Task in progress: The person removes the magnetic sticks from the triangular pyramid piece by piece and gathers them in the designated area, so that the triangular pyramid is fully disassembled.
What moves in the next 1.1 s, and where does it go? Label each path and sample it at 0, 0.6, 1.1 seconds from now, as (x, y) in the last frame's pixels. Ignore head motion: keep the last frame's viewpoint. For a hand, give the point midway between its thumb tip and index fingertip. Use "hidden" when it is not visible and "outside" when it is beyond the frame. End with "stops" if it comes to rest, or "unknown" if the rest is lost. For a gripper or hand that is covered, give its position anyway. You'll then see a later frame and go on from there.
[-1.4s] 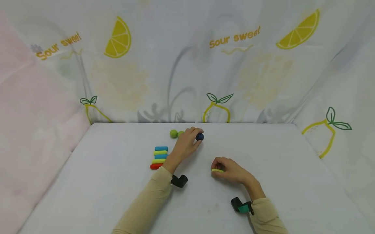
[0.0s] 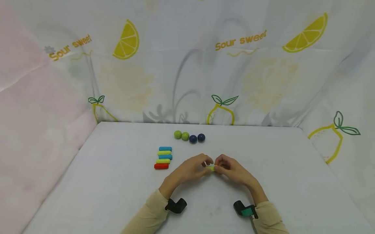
yellow-green magnetic stick: (211, 168) (196, 167) (170, 165)
left hand: (208, 167) (193, 169) (170, 167)

